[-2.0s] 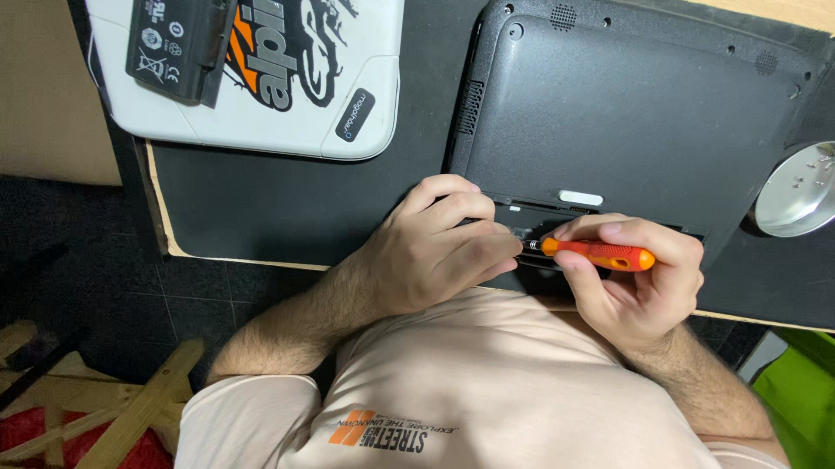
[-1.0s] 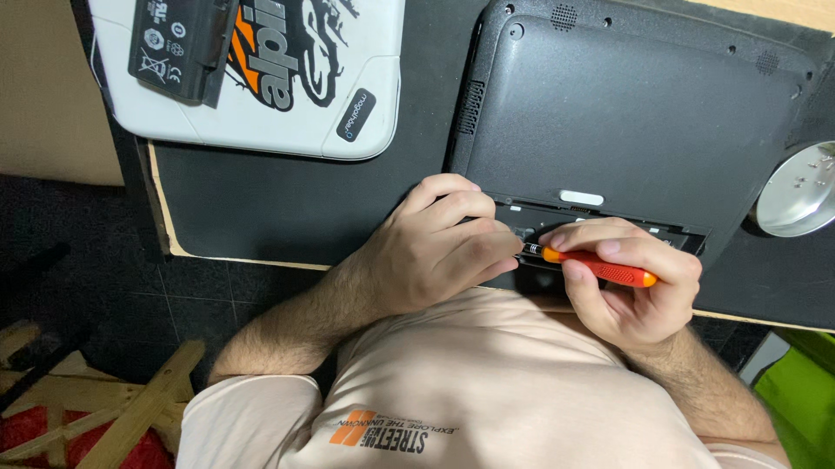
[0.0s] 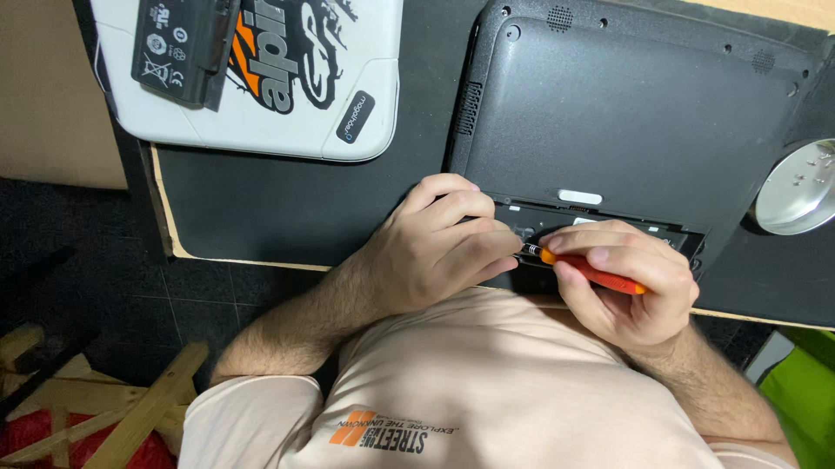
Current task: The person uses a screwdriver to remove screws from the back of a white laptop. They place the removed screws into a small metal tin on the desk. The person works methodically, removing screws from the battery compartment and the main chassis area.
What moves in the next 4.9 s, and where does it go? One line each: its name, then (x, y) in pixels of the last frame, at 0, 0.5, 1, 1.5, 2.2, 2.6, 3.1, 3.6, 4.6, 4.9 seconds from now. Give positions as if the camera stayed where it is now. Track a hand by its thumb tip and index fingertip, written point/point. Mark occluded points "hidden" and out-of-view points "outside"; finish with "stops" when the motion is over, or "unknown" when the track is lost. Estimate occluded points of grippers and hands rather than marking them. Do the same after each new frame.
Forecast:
red and orange screwdriver: (584, 268) (541, 268) (541, 268) (538, 261) (545, 262) (524, 257) (527, 260) (651, 261) outside outside
left hand: (516, 254)/(512, 243) (517, 244)/(509, 246) (511, 246)/(508, 243) (510, 251)/(506, 244) (514, 245)/(508, 244) (510, 247)/(504, 246) (514, 242)/(506, 245) (525, 258)/(516, 243) (646, 267)/(592, 257) (644, 264)/(587, 255)
right hand: (557, 264)/(596, 260) (533, 275)/(604, 304) (546, 306)/(589, 294) (559, 279)/(597, 294) (534, 295)/(574, 246) (559, 271)/(566, 275) (533, 273)/(576, 294) (571, 270)/(571, 295) outside outside

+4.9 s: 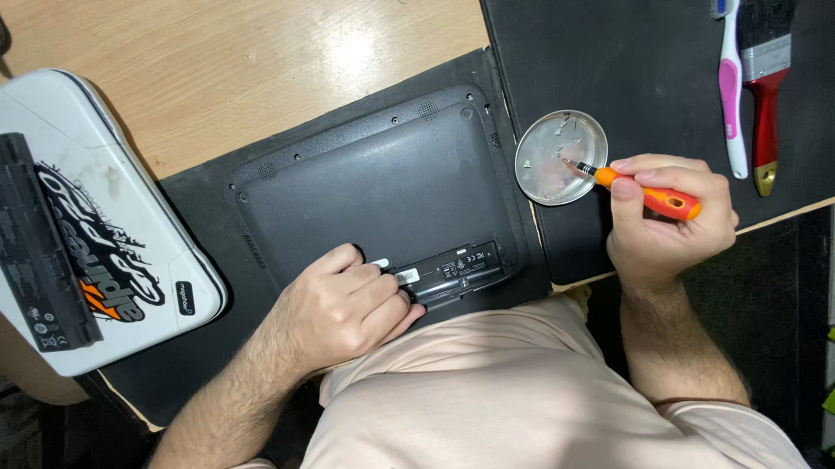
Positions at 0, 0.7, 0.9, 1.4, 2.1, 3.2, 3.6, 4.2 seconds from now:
red and orange screwdriver: (639, 190) (632, 183) (638, 184) (579, 262) (468, 302) (359, 303) (425, 282) (416, 279)
tiny silver screw: hidden hidden (556, 157) (488, 217) (393, 300) (302, 325) (364, 296) (365, 292)
left hand: (428, 302)/(381, 316) (429, 298)/(380, 317) (427, 300)/(378, 318) (367, 281)/(366, 277) (388, 317)/(347, 325) (316, 331)/(310, 276) (344, 325)/(306, 296) (308, 324)/(314, 334)
right hand: (621, 167)/(647, 178) (615, 161)/(639, 172) (627, 166)/(650, 173) (594, 276)/(601, 244) (445, 306)/(465, 292) (350, 306)/(359, 289) (417, 279)/(443, 267) (403, 278)/(425, 274)

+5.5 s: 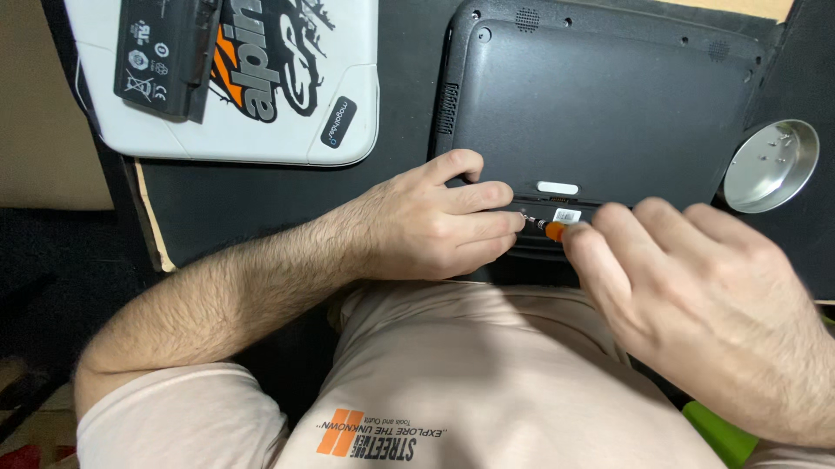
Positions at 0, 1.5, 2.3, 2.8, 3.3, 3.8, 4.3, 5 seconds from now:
red and orange screwdriver: (558, 232) (548, 232) (548, 233) (547, 232) (535, 227) (548, 229) (562, 231) outside
left hand: (516, 227)/(496, 236) (510, 226)/(490, 239) (514, 234)/(491, 242) (518, 226)/(492, 240) (511, 226)/(484, 244) (519, 228)/(486, 243) (519, 244)/(522, 239) (667, 243)/(645, 247)
right hand: (596, 236)/(613, 264) (578, 251)/(576, 238) (546, 245)/(599, 269) (584, 244)/(576, 239) (530, 256)/(577, 259) (592, 243)/(580, 251) (616, 241)/(603, 260) outside

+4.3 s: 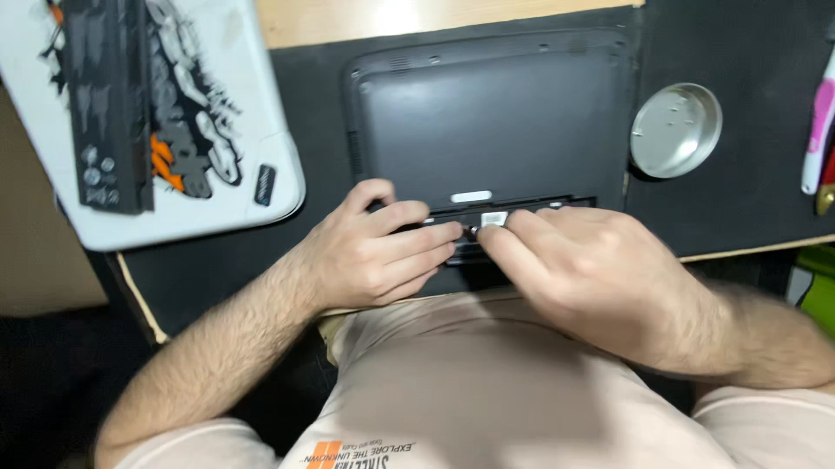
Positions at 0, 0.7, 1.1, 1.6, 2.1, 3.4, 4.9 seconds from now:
red and orange screwdriver: (476, 232) (785, 168) (772, 168) (707, 225) (676, 232) (644, 266) (656, 260)
tiny silver screw: hidden hidden (710, 124) (609, 212) (586, 224) (594, 214) (596, 213)
left hand: (444, 252)/(451, 247) (576, 223)/(561, 230) (560, 226)/(553, 230) (561, 226)/(528, 244) (564, 242)/(494, 248) (568, 248)/(585, 235) (580, 245)/(593, 230)
right hand: (523, 231)/(519, 250) (774, 151)/(781, 159) (761, 145)/(772, 159) (701, 221)/(723, 212) (669, 226)/(692, 220) (627, 260)/(655, 266) (634, 253)/(672, 261)

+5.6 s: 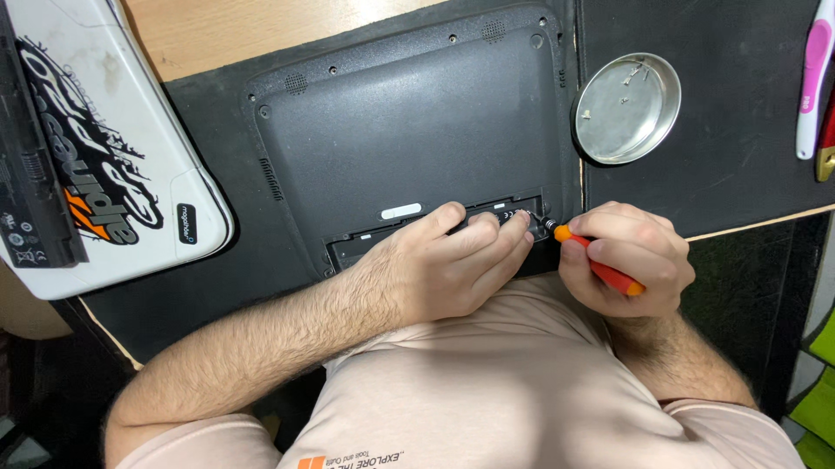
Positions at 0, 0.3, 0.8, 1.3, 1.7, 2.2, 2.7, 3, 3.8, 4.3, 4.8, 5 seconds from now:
red and orange screwdriver: (591, 258) (590, 257) (584, 236) (540, 222) (537, 218) (535, 222) (534, 226) (536, 221) (535, 219) (535, 220) hidden hidden
left hand: (514, 257)/(528, 236) (516, 258)/(528, 237) (516, 257)/(526, 236) (515, 255)/(522, 239) (510, 252)/(514, 240) (515, 251)/(514, 244) (514, 256)/(512, 245) (511, 253)/(510, 245) (503, 250)/(511, 245) (504, 253)/(515, 241) (507, 250)/(513, 238) (510, 252)/(510, 245)
right hand: (569, 240)/(595, 249) (570, 239)/(596, 247) (552, 219)/(583, 247) (582, 243)/(550, 237) (588, 226)/(550, 230) (583, 231)/(555, 244) (536, 235)/(603, 271) (535, 225)/(603, 258) (623, 227)/(601, 260) (594, 224)/(597, 258) (591, 222)/(586, 262) (542, 238)/(587, 253)

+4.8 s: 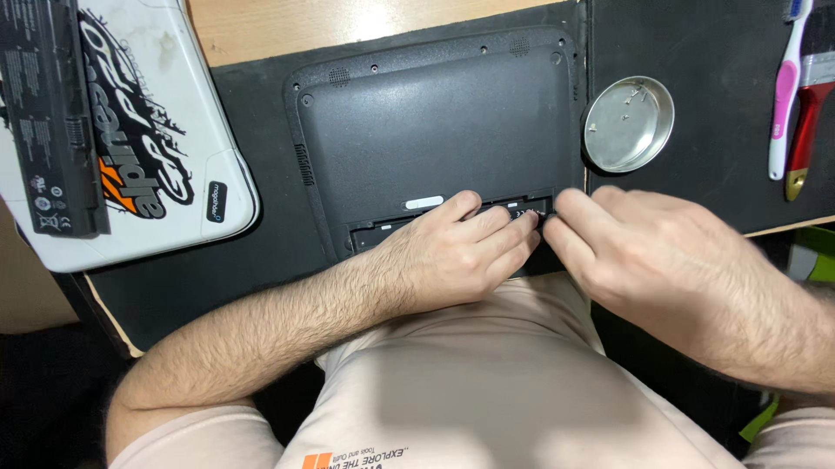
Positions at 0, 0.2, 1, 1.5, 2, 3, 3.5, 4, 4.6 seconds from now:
red and orange screwdriver: hidden hidden hidden hidden (734, 182) (710, 135) outside (623, 19) (623, 23)
dark grey laptop: (434, 147) (434, 147) (434, 147) (434, 147) (436, 186) (448, 204) stops
tiny silver screw: hidden hidden hidden hidden hidden (634, 115) (583, 90) (565, 108) (564, 104)
left hand: (526, 240)/(531, 230) (530, 242)/(528, 236) (526, 241)/(530, 235) (523, 246)/(537, 235) (515, 282)/(546, 275) (534, 165)/(535, 117) (546, 142)/(540, 117) (555, 128)/(548, 122) (558, 120)/(547, 128)
right hand: (603, 217)/(597, 254) (557, 233)/(597, 247) (600, 224)/(601, 258) (594, 238)/(590, 245) (700, 173)/(708, 169) (687, 112)/(708, 118) (632, 0)/outside (605, 12)/outside (604, 16)/outside

